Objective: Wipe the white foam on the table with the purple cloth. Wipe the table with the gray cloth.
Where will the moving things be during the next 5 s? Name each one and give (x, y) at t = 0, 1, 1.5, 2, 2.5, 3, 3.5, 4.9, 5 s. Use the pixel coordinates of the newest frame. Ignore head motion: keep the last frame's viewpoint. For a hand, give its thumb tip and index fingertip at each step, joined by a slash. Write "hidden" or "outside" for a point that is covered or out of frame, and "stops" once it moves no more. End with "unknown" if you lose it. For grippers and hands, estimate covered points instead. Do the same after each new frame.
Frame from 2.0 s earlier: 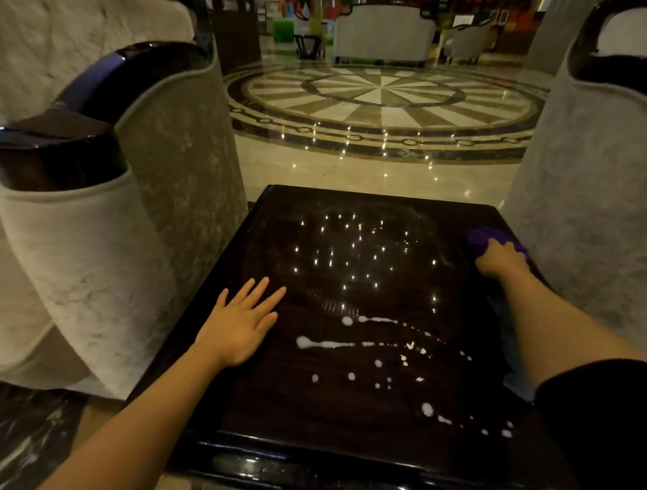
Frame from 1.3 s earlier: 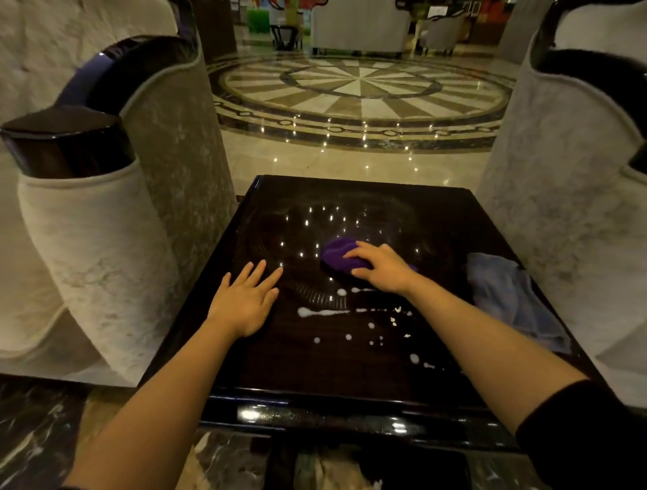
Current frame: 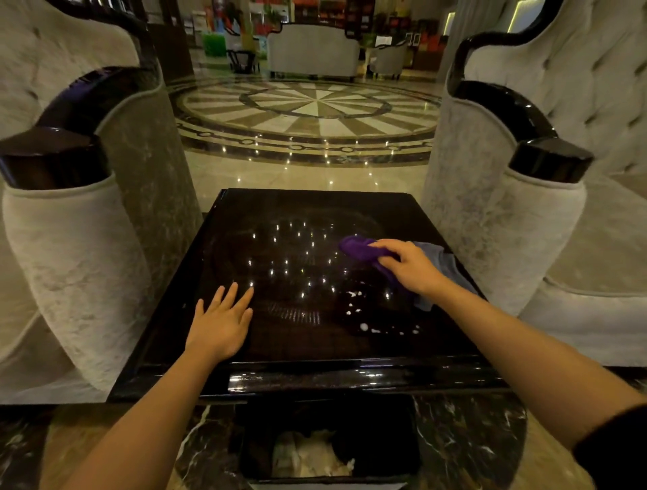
purple cloth: (370, 255) (361, 300) (333, 378) (358, 364) (345, 356) (343, 366) (371, 317) (396, 221) (399, 220)
left hand: (250, 306)/(248, 283) (249, 309)/(248, 285) (247, 308)/(247, 286) (248, 307)/(247, 285) (248, 308)/(247, 286) (249, 308)/(247, 285) (251, 304)/(250, 281) (269, 275)/(266, 254) (269, 274)/(267, 254)
right hand: (380, 260)/(366, 247) (364, 316)/(351, 299) (334, 395)/(319, 378) (363, 406)/(342, 384) (351, 392)/(331, 360) (350, 405)/(330, 378) (379, 328)/(362, 308) (393, 220)/(400, 205) (402, 225)/(408, 206)

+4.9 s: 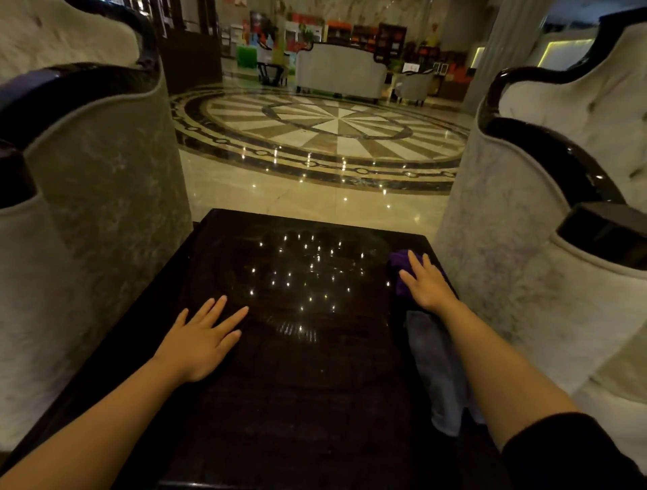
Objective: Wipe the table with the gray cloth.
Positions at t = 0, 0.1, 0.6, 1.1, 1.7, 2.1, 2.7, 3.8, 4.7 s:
purple cloth: (402, 271) (406, 272) (415, 280) stops
gray cloth: (440, 369) (440, 369) (442, 365) (424, 352) (282, 314) (249, 386) (354, 352) (316, 444) (443, 371)
left hand: (237, 329)/(239, 299) (237, 328)/(241, 300) (211, 349)/(219, 316) (185, 367)/(194, 333) (186, 368)/(195, 334) (187, 368)/(196, 334) (183, 367)/(193, 333) (187, 375)/(203, 343) (217, 390)/(229, 353)
right hand: (399, 271)/(410, 252) (410, 281)/(419, 257) (410, 348)/(426, 315) (404, 333)/(416, 307) (263, 308)/(251, 287) (235, 388)/(209, 368) (345, 333)/(317, 310) (297, 449)/(274, 417) (415, 361)/(427, 325)

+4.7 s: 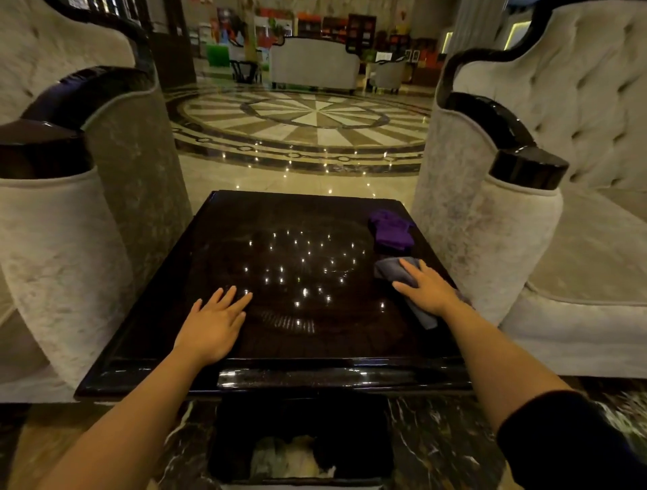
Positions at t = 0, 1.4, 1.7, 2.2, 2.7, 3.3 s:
gray cloth: (414, 286) (285, 371) (325, 371) (444, 298) (427, 291) (425, 286)
right hand: (394, 283)/(402, 258) (278, 417)/(246, 391) (335, 411)/(293, 387) (442, 323)/(421, 287) (393, 278)/(418, 262) (390, 271)/(412, 253)

